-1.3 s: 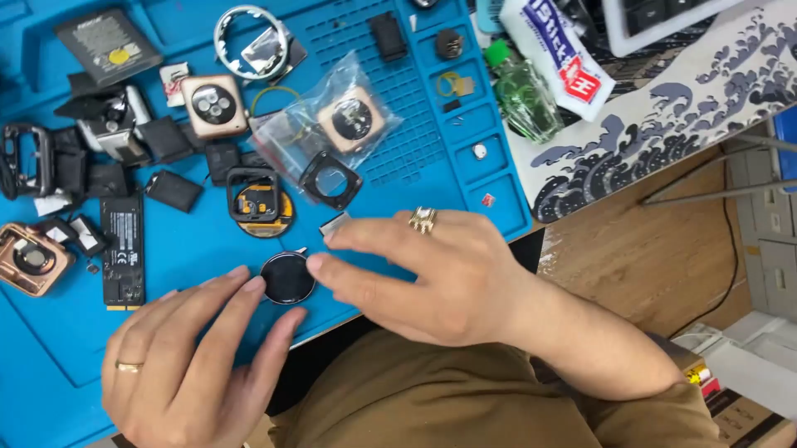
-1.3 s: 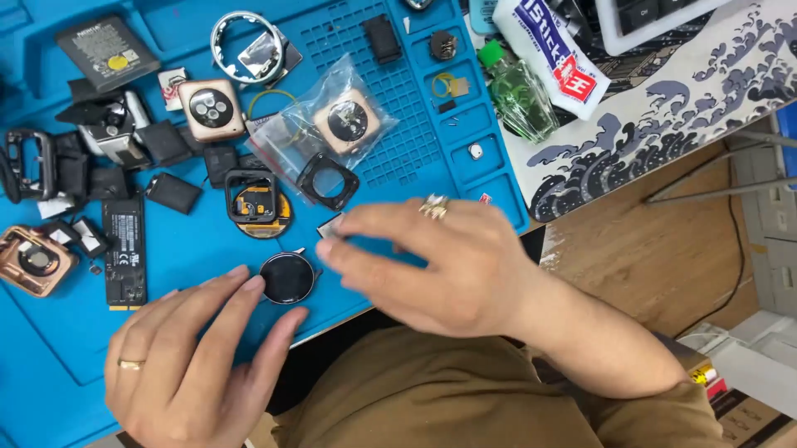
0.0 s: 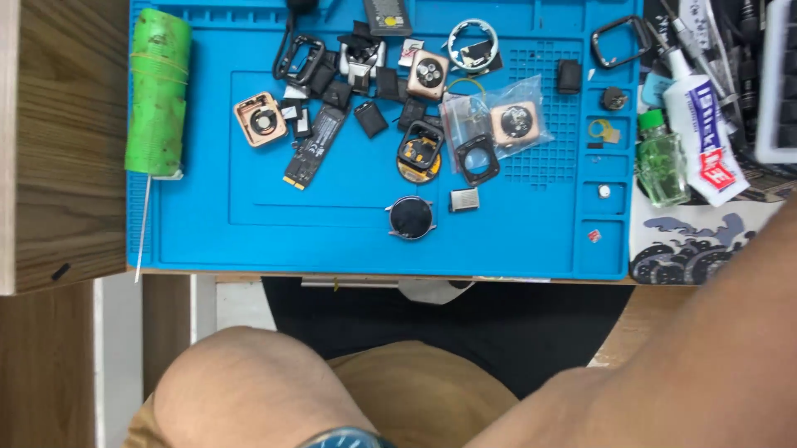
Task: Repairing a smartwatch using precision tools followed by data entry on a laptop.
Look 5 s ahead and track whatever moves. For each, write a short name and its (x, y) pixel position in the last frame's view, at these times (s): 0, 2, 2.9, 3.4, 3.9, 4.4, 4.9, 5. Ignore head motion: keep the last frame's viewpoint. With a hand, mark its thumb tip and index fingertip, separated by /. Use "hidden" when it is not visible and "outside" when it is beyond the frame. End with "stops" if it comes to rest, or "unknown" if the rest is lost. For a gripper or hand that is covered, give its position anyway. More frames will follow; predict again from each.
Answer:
round rose-gold smartwatch with black screen: (410, 218) (400, 256) (375, 257) (388, 259) (419, 239) (408, 236) (400, 239) (402, 242)
black precision screwdriver: hidden hidden hidden hidden (559, 239) (586, 277) (566, 272) (564, 274)

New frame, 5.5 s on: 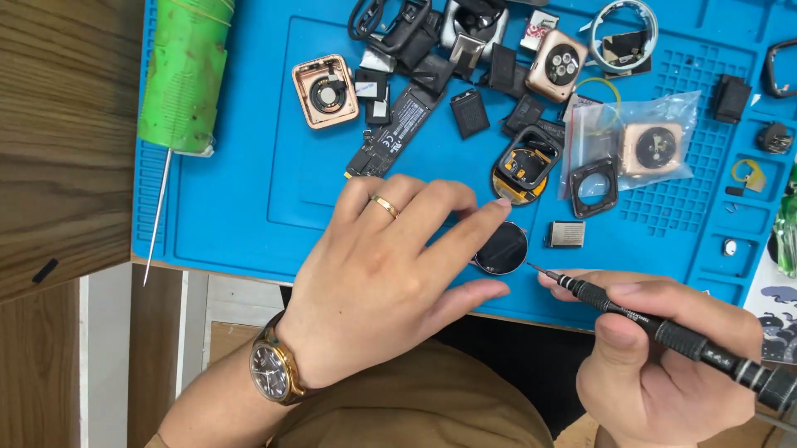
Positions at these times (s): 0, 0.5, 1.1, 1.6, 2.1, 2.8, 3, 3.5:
round rose-gold smartwatch with black screen: (502, 249) (497, 244) (496, 233) (503, 235) (496, 251) (504, 245) (507, 249) (499, 253)
black precision screwdriver: (666, 333) (616, 337) (680, 312) (643, 309) (608, 295) (620, 292) (627, 309) (649, 287)
left hand: (509, 287)/(498, 209) (495, 265)/(484, 215) (503, 248)/(463, 233) (507, 263)/(482, 213) (458, 246)/(479, 234) (499, 258)/(486, 224) (504, 267)/(490, 224) (490, 263)/(482, 223)
right hand: (602, 309)/(624, 285) (558, 309)/(589, 296) (729, 347)/(715, 308) (639, 317)/(662, 299) (608, 299)/(636, 284) (602, 281)/(633, 275) (591, 283)/(618, 278) (673, 315)/(667, 266)

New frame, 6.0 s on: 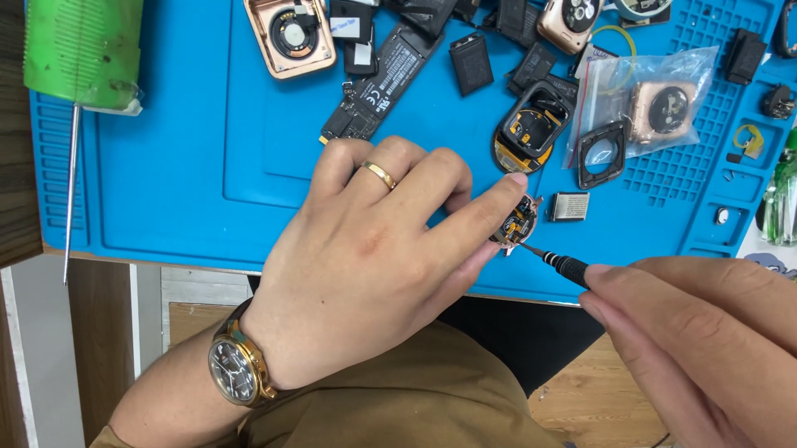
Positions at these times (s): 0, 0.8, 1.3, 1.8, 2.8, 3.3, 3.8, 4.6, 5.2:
round rose-gold smartwatch with black screen: (517, 223) (513, 231) (507, 266) (503, 252) (503, 249) (506, 245) (515, 246) stops
black precision screwdriver: hidden hidden (551, 267) (594, 283) hidden hidden (621, 305) (695, 311) (717, 298)
left hand: (491, 225)/(509, 186) (498, 225)/(504, 190) (505, 258)/(503, 208) (502, 259)/(491, 212) (510, 262)/(506, 197) (512, 251)/(511, 193) (524, 255)/(516, 197) (530, 268)/(529, 204) (527, 266)/(522, 203)

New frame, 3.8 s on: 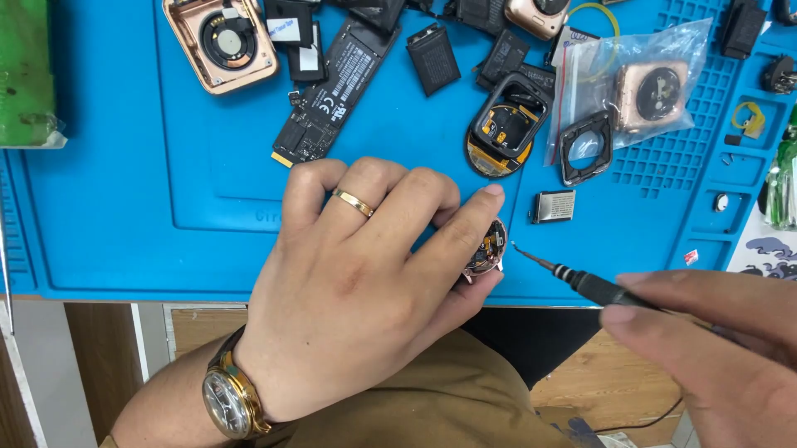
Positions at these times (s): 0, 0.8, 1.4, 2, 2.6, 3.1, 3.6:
round rose-gold smartwatch with black screen: (487, 248) (490, 251) (489, 249) (493, 257) (506, 256) (501, 260) (497, 259)
black precision screwdriver: (610, 294) (684, 299) (705, 286) (589, 299) (566, 263) (621, 292) (621, 291)
left hand: (497, 256)/(485, 196) (506, 268)/(499, 202) (502, 266)/(492, 202) (495, 255)/(493, 212) (513, 273)/(504, 218) (504, 258)/(486, 236) (502, 261)/(486, 230)
right hand: (633, 326)/(626, 281) (669, 295)/(667, 252) (696, 303)/(696, 253) (521, 252)/(525, 233) (539, 263)/(532, 215) (632, 329)/(641, 271) (631, 311)/(648, 274)

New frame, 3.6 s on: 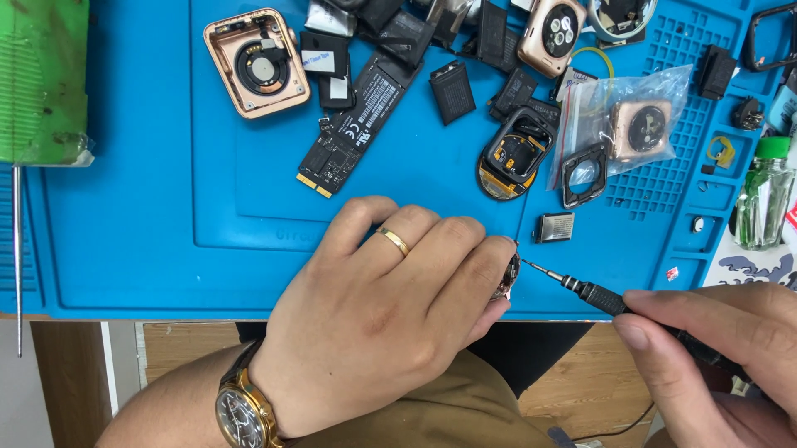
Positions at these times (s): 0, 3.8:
round rose-gold smartwatch with black screen: (508, 275) (493, 241)
black precision screwdriver: (613, 304) (696, 268)
left hand: (514, 278)/(497, 248) (503, 251)/(482, 220)
right hand: (623, 323)/(637, 288) (687, 288)/(696, 246)

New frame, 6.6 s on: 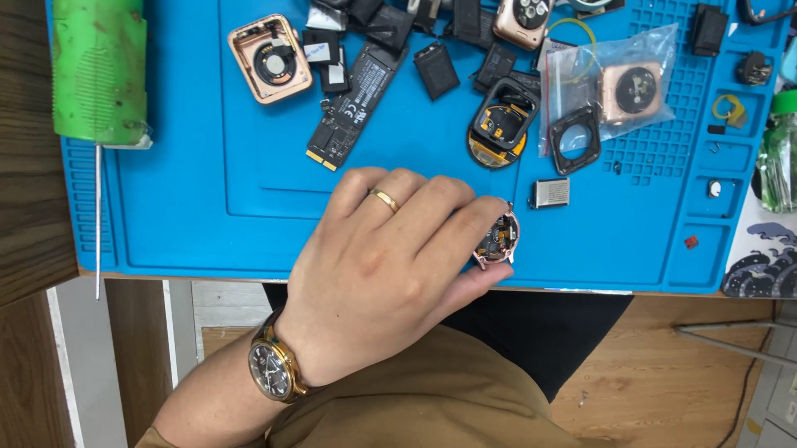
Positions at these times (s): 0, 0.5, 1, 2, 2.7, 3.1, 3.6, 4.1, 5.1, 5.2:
silver metal tweezers: hidden hidden hidden (605, 340) outside outside outside outside (625, 307) (624, 307)
left hand: (515, 256)/(490, 209) (522, 261)/(484, 208) (497, 255)/(476, 222) (453, 204)/(468, 222) (495, 247)/(497, 222) (508, 263)/(502, 216) (512, 267)/(503, 219) (514, 255)/(506, 212) (513, 246)/(493, 212) (514, 250)/(492, 213)

